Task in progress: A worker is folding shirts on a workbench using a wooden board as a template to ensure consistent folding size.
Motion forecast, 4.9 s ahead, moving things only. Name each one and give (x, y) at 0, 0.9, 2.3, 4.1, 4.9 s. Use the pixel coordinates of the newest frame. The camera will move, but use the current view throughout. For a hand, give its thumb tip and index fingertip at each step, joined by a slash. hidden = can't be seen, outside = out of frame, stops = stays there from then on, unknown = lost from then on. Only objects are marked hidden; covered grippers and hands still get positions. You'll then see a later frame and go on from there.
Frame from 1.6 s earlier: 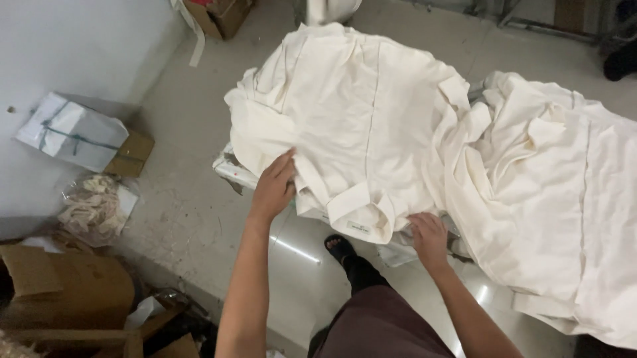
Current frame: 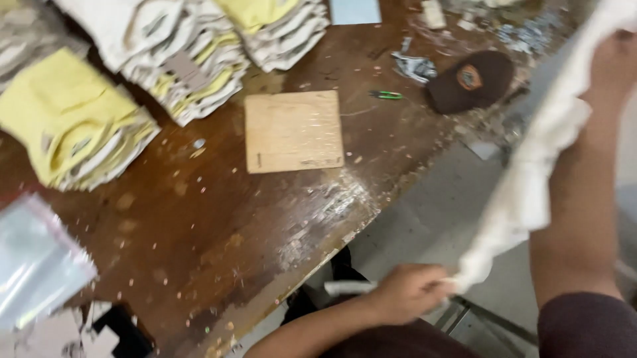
cream collared shirt: (532, 169) (237, 223) (237, 221) (196, 185) (58, 347)
wooden folding board: (294, 131) (294, 131) (294, 131) (381, 105) (247, 240)
left hand: (452, 289)/(434, 293) (186, 270)/(141, 275) (212, 238)/(204, 223) (207, 239)/(190, 230) (129, 347)/(126, 336)
right hand: (619, 29)/(616, 35) (281, 196)/(286, 176) (273, 171)/(277, 151) (404, 121)/(406, 115) (225, 221)/(228, 209)

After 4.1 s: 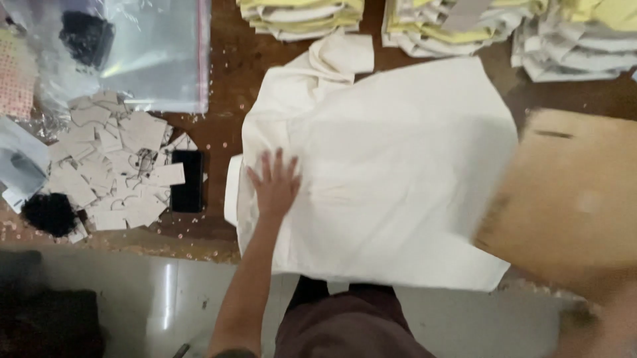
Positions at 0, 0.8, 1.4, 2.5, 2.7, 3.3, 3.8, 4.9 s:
cream collared shirt: (378, 169) (184, 307) (184, 307) outside (380, 280) (351, 210) (303, 242) (374, 112)
wooden folding board: (567, 204) (302, 208) (259, 190) (259, 170) stops
left hand: (300, 176)/(294, 155) (182, 222)/(183, 208) (201, 229)/(195, 218) (244, 314)/(237, 299) (236, 229)/(228, 211) (245, 268)/(235, 265) (265, 254)/(274, 240) (270, 86)/(241, 74)
right hand: (592, 257)/(600, 253) (340, 190)/(349, 178) (314, 246)/(318, 226) (445, 311)/(447, 295) (474, 256)/(479, 254) (418, 255)/(431, 248) (319, 192)/(336, 172) (433, 77)/(432, 54)

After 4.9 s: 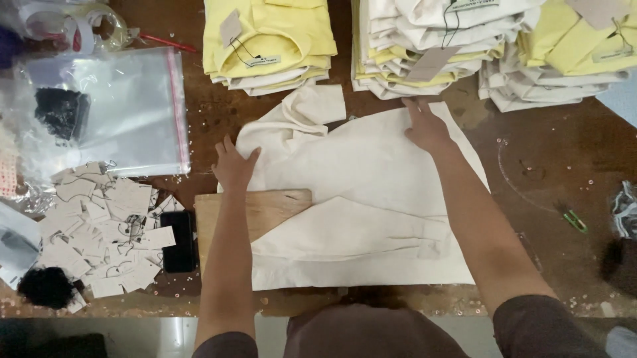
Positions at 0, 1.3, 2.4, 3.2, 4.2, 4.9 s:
cream collared shirt: (353, 194) (306, 299) (307, 319) (401, 284) (390, 325) outside
left hand: (257, 151)/(229, 140) (253, 246)/(249, 242) (260, 283)/(246, 267) (452, 268)/(457, 246) (427, 284)/(419, 272) (354, 302)/(355, 288)
right hand: (411, 132)/(408, 109) (339, 287)/(334, 257) (286, 242)/(290, 224) (511, 235)/(515, 218) (431, 215)/(425, 210) (332, 247)/(327, 244)

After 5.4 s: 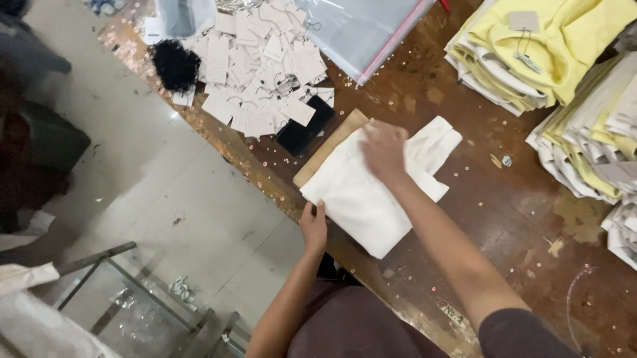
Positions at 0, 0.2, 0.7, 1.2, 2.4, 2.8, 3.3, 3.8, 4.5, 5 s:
cream collared shirt: (368, 189) (370, 176) (460, 281) outside (465, 222) (461, 49) (461, 49) (590, 264) (544, 272) (536, 279)
wooden folding board: (330, 147) (330, 145) (421, 275) (416, 257) (544, 253) stops
paper hang tag with string: hidden hidden hidden hidden hidden hidden (333, 88) (411, 226) (429, 256) (440, 274)
left hand: (320, 200)/(316, 199) (320, 193)/(310, 196) (359, 274)/(366, 271) (376, 271)/(362, 261) (346, 203)/(338, 200) (325, 76)/(317, 63) (336, 83)/(340, 74) (414, 229)/(419, 222) (411, 233)/(417, 222) (413, 250)/(413, 248)
right hand: (364, 143)/(365, 130) (387, 153)/(398, 142) (449, 209)/(442, 202) (431, 270)/(426, 270) (377, 194)/(398, 173) (373, 160)/(396, 145) (395, 188)/(413, 173) (409, 233)/(407, 223) (456, 280)/(455, 267) (414, 252)/(409, 249)

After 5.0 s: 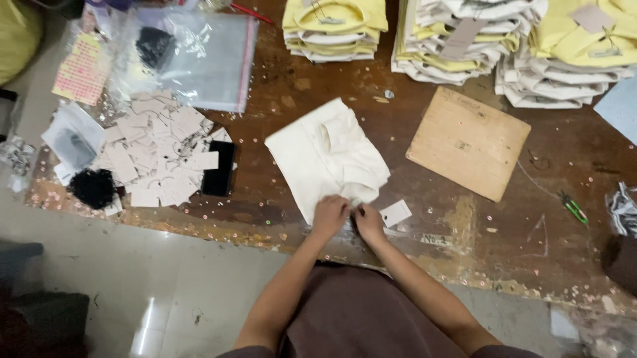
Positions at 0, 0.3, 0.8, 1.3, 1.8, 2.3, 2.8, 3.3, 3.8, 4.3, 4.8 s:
cream collared shirt: (328, 159) (325, 161) (331, 159) (334, 157) (331, 160) (331, 162) (330, 160) (324, 154) (320, 139) (342, 178) (474, 29)
paper hang tag with string: (395, 213) (385, 221) (378, 224) (371, 228) (364, 232) (355, 237) (353, 233) (330, 194) (305, 154) (328, 182) (477, 23)
left hand: (349, 207)/(349, 205) (345, 206)/(348, 205) (333, 184)/(336, 183) (351, 199)/(355, 188) (350, 204)/(358, 192) (351, 203)/(358, 191) (346, 205)/(348, 197) (317, 211)/(320, 200) (292, 164)/(273, 161) (339, 186)/(320, 173) (485, 37)/(461, 16)
right hand: (358, 209)/(356, 209) (351, 213)/(350, 209) (368, 226)/(362, 221) (365, 221)/(363, 216) (358, 209)/(358, 206) (356, 208)/(354, 205) (350, 219)/(362, 215) (351, 194)/(350, 192) (357, 140)/(375, 139) (368, 171)/(382, 171) (548, 23)/(551, 3)

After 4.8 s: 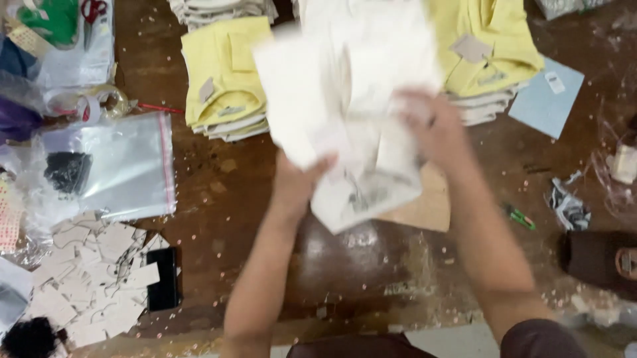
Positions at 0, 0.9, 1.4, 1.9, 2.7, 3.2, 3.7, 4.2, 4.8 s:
cream collared shirt: (348, 114) (355, 16) (355, 16) (355, 16) (355, 16) (355, 16) (355, 16) hidden hidden
paper hang tag with string: (328, 139) (341, 19) hidden hidden hidden hidden hidden hidden hidden
cream collared shirt: hidden hidden hidden outside outside outside outside (368, 266) (344, 242)
left hand: (338, 155)/(317, 128) (317, 126)/(309, 108) outside outside outside outside outside (247, 347)/(243, 342) (287, 232)/(285, 213)
right hand: (402, 112)/(399, 93) (415, 106)/(418, 92) outside outside outside outside outside (261, 229)/(257, 210) (381, 205)/(400, 191)

